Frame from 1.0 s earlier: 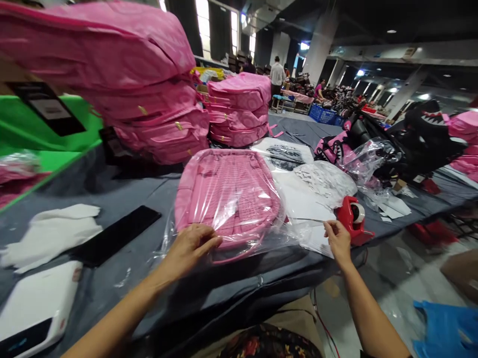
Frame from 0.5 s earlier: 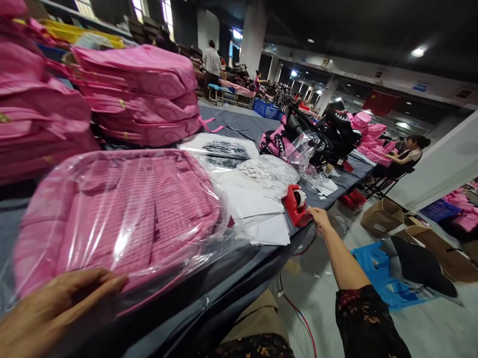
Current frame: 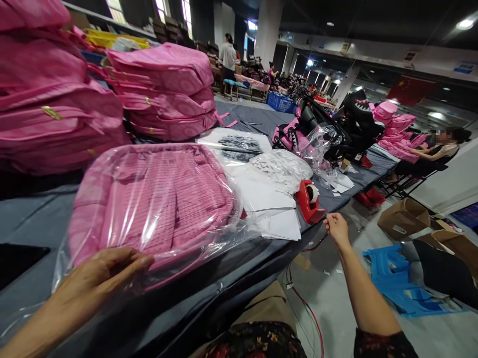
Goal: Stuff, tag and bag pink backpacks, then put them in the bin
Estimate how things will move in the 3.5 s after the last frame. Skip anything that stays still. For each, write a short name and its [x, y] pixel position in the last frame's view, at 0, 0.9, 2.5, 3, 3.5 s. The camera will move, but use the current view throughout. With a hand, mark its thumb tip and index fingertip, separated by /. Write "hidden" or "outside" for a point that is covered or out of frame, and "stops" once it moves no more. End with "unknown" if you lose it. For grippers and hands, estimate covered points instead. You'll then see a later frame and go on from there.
pink backpack in clear plastic bag: [153, 209] [162, 205] [177, 201] stops
left hand: [152, 261]/[135, 276] [151, 253]/[135, 271] [114, 271]/[109, 272] stops
right hand: [322, 209]/[324, 215] [193, 239]/[198, 230] unknown

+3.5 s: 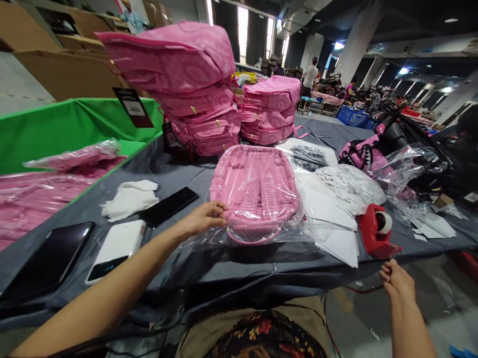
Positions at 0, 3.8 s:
pink backpack in clear plastic bag: [256, 191] outside
pink shark-pattern backpack: [173, 58] [164, 48]
right hand: [390, 249]/[395, 266] [135, 68]/[162, 74]

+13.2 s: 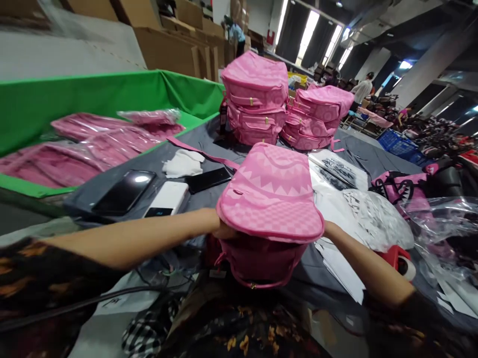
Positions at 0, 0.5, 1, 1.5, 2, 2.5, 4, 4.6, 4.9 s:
pink shark-pattern backpack: hidden [269, 215] [268, 208] [277, 203] [275, 192] [282, 200] [283, 199] stops

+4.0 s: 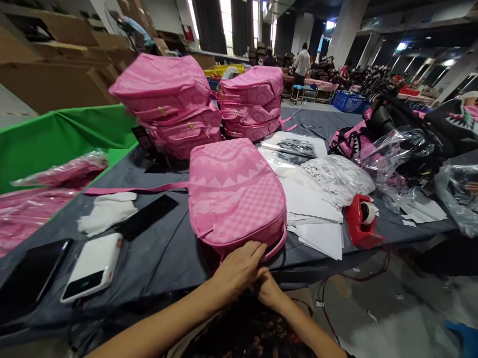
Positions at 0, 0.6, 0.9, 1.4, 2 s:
pink shark-pattern backpack: [236, 199] [233, 199] [233, 200] [232, 197] [230, 209]
left hand: [268, 260]/[271, 249] [255, 258]/[247, 269] [258, 259]/[244, 270] [214, 229]/[197, 211] [147, 258]/[156, 246]

